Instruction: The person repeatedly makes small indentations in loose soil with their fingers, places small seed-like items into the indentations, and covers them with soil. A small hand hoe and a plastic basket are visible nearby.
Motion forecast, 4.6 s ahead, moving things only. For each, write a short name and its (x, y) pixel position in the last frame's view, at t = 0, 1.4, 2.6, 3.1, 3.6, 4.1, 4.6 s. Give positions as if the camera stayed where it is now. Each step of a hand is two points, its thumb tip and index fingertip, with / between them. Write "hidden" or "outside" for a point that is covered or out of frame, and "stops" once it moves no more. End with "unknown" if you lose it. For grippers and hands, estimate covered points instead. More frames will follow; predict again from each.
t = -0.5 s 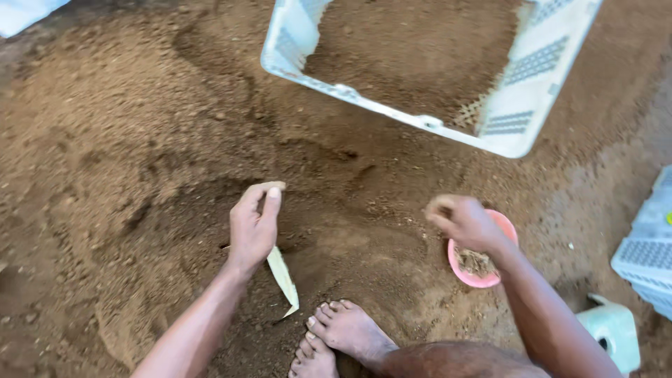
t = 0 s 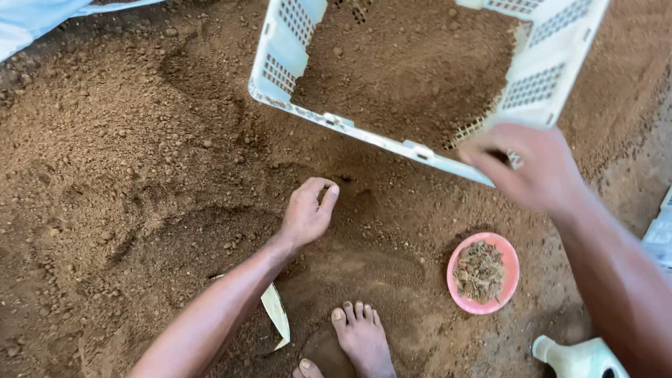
pale yellow curved plastic scoop: (274, 310) (274, 310) (274, 310) (274, 310) (264, 293) (244, 303) (235, 294)
left hand: (336, 190)/(334, 187) (320, 177)/(323, 178) (316, 184)/(320, 183) (306, 193)/(304, 188) (24, 362)/(49, 337) (106, 369)/(88, 356) (138, 336)/(118, 328)
right hand: (477, 160)/(472, 154) (364, 84)/(366, 88) (502, 130)/(507, 143) (468, 260)/(458, 236) (265, 260)/(270, 246) (247, 292)/(253, 256) (228, 269)/(221, 246)

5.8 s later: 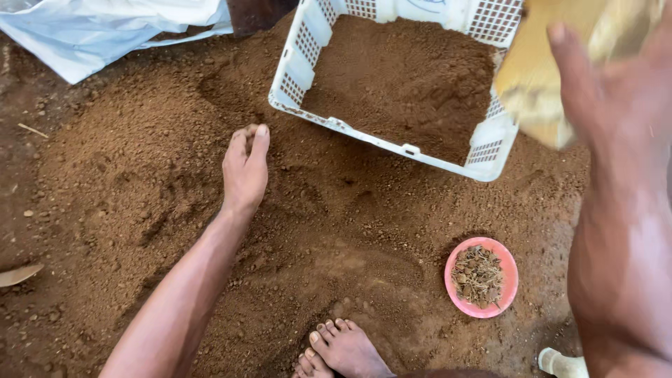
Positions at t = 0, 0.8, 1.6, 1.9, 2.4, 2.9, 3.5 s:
pale yellow curved plastic scoop: (556, 68) (382, 235) (324, 218) stops
left hand: (262, 130)/(264, 135) (129, 293)/(139, 288) (54, 352)/(64, 345) (59, 356)/(74, 346) (85, 336)/(97, 330) (116, 317)/(124, 313) (258, 247)/(260, 247)
right hand: (319, 353)/(318, 338) (398, 215)/(401, 206) (216, 239)/(217, 234) (209, 234)/(207, 233) (184, 251)/(186, 244) (242, 264)/(244, 263) (490, 256)/(486, 241)

